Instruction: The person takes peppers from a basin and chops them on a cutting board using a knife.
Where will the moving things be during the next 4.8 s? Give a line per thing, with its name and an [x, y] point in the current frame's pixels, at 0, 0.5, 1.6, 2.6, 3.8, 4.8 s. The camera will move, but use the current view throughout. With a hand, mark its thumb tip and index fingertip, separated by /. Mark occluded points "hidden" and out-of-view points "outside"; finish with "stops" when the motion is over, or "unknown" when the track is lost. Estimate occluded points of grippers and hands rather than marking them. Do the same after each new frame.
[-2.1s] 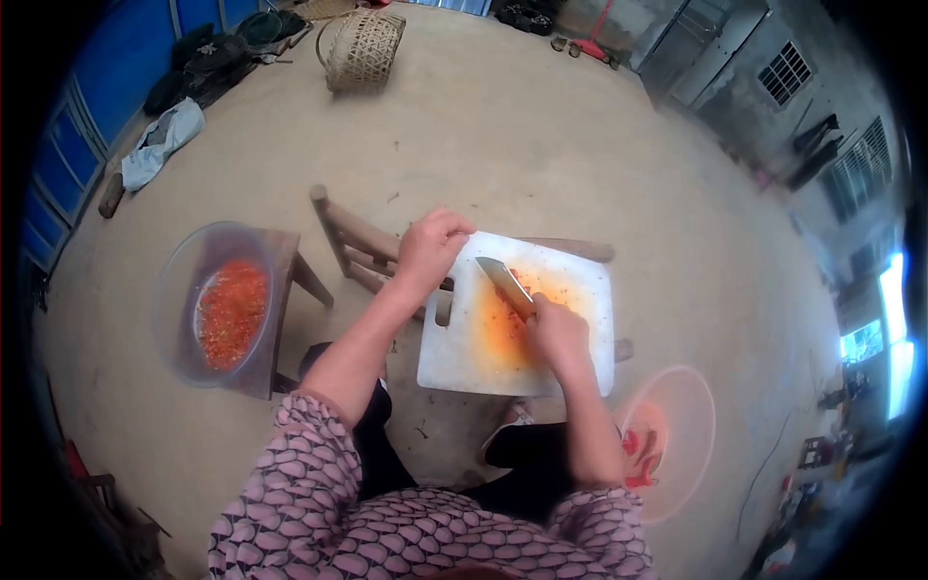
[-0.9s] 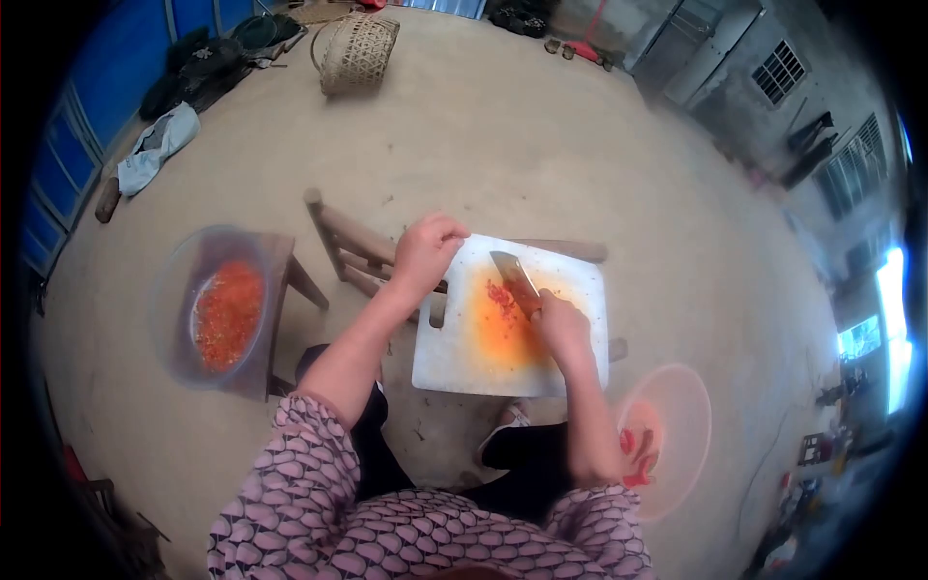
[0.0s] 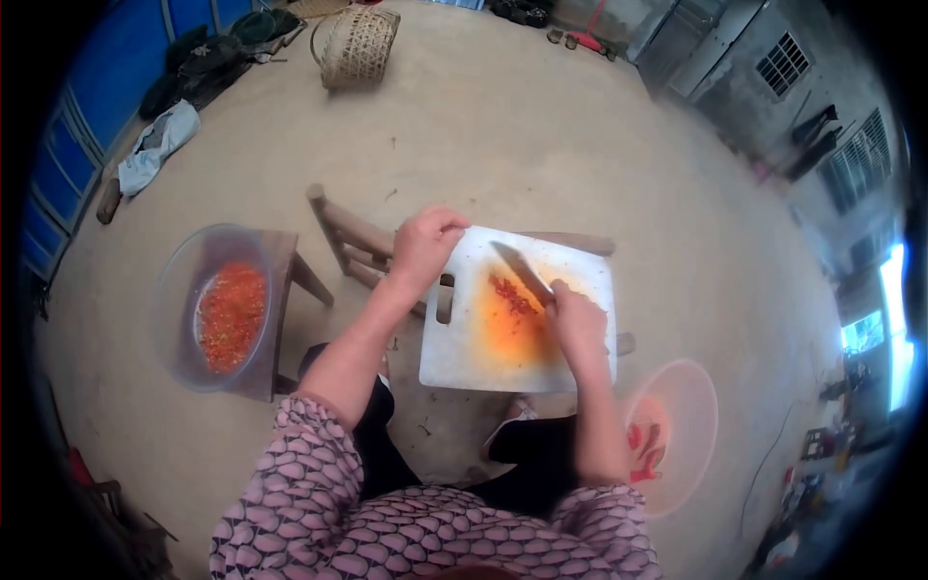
cleaver with wooden handle: [532, 281] [532, 275] [523, 282] [525, 278] [506, 299] [523, 264]
right hand: [555, 303]/[556, 298] [542, 303]/[549, 300] [545, 308]/[547, 305] [548, 306]/[550, 302] [530, 317]/[532, 310] [545, 286]/[545, 282]

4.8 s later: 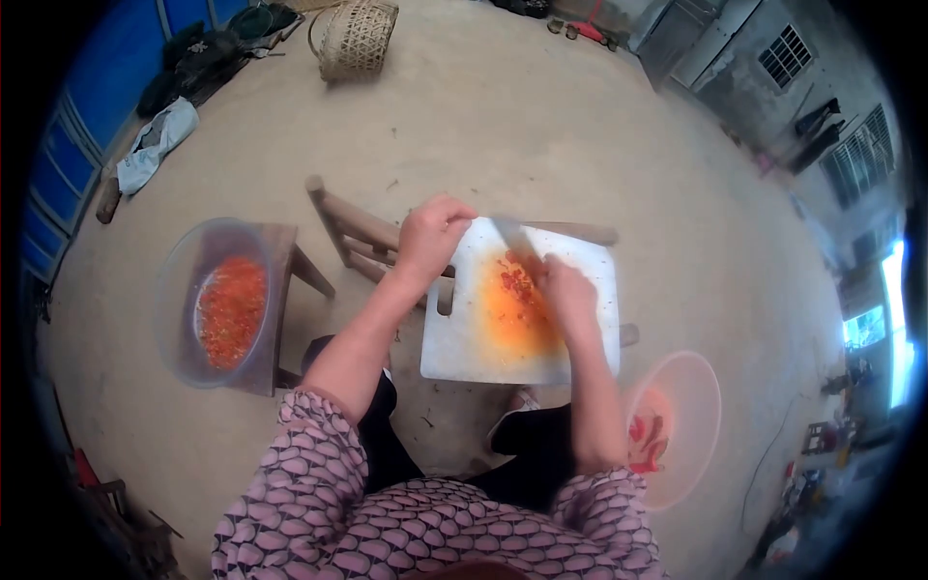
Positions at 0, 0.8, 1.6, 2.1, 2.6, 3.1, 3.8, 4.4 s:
cleaver with wooden handle: [525, 254] [501, 245] [510, 264] [519, 270] [514, 275] [564, 285] [539, 277] [516, 284]
small pile of chopped chili: [516, 283] [516, 283] [516, 283] [516, 283] [516, 283] [516, 283] [504, 297] [502, 297]
right hand: [547, 276]/[548, 272] [520, 267]/[523, 263] [532, 286]/[536, 284] [537, 296]/[539, 290] [533, 301]/[539, 294] [573, 310]/[580, 308] [538, 304]/[546, 304] [545, 305]/[547, 301]

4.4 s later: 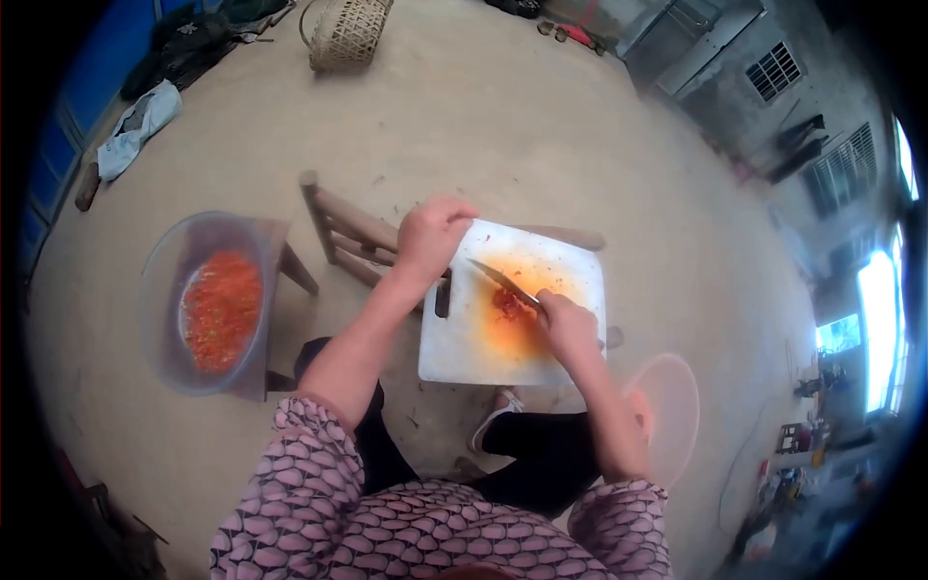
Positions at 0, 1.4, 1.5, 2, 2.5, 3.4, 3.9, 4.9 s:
cleaver with wooden handle: [515, 289] [514, 294] [517, 291] [528, 286] [535, 285] [578, 321] [537, 266] [528, 280]
right hand: [543, 309]/[545, 305] [535, 320]/[538, 315] [534, 322]/[537, 315] [544, 312]/[547, 308] [547, 314]/[549, 310] [585, 342]/[591, 341] [548, 294]/[553, 292] [543, 312]/[546, 309]

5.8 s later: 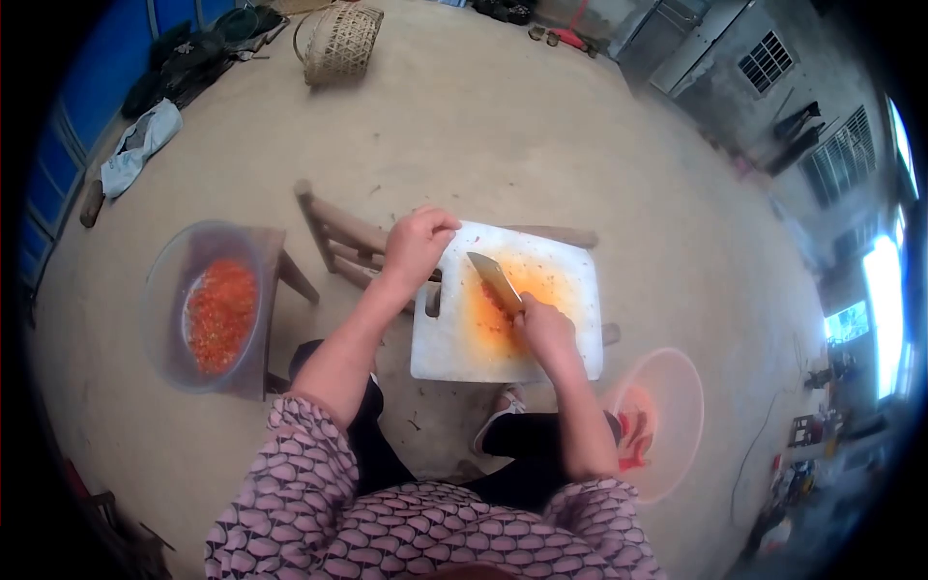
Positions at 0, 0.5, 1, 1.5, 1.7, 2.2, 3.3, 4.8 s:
cleaver with wooden handle: [502, 287] [502, 285] [513, 321] [494, 238] [490, 253] [516, 289] [514, 288] [544, 268]
right hand: [525, 313]/[528, 311] [525, 315]/[527, 313] [541, 334]/[542, 327] [520, 252]/[521, 249] [521, 266]/[522, 263] [534, 314]/[540, 310] [529, 314]/[538, 314] [552, 306]/[559, 297]

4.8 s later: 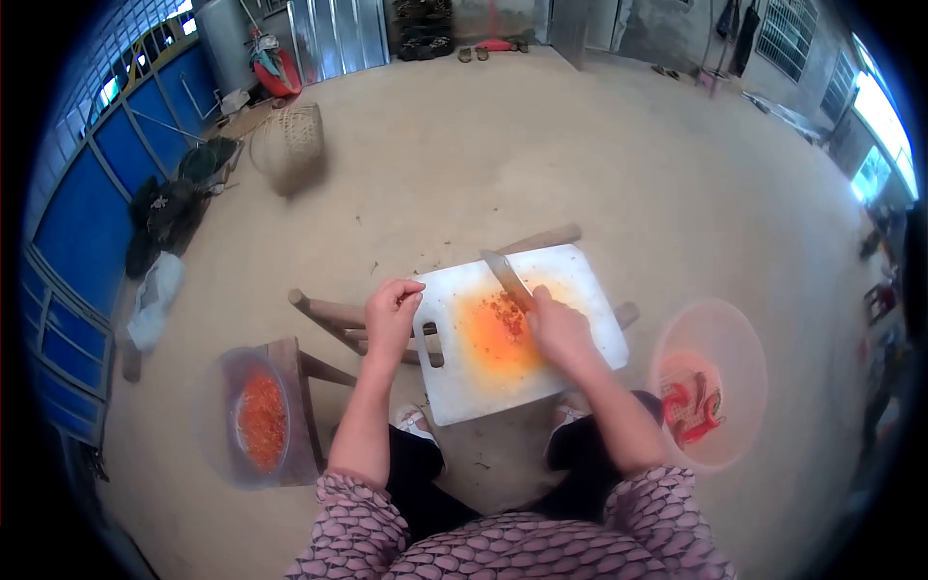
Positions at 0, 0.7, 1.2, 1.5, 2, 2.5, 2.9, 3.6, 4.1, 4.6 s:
cleaver with wooden handle: [513, 284] [516, 303] [530, 282] [521, 297] [548, 285] [550, 288] [561, 305] stops
whole red chili peppers: hidden hidden hidden hidden hidden [725, 415] [725, 415] [716, 408] [710, 400] [661, 357]
left hand: [417, 297]/[418, 289] [422, 301]/[424, 292] [430, 293]/[434, 290] [424, 299]/[428, 294] [419, 298]/[422, 292] [418, 302]/[422, 295] [429, 294]/[432, 287] [417, 300]/[422, 290] [424, 296]/[428, 290] [443, 306]/[447, 299]
right hand: [534, 317]/[540, 305] [537, 325]/[542, 317] [539, 310]/[547, 300] [541, 324]/[546, 313] [564, 312]/[568, 304] [562, 311]/[563, 311] [662, 337]/[661, 337] [687, 419]/[692, 420] [688, 420]/[692, 422] [654, 346]/[653, 338]

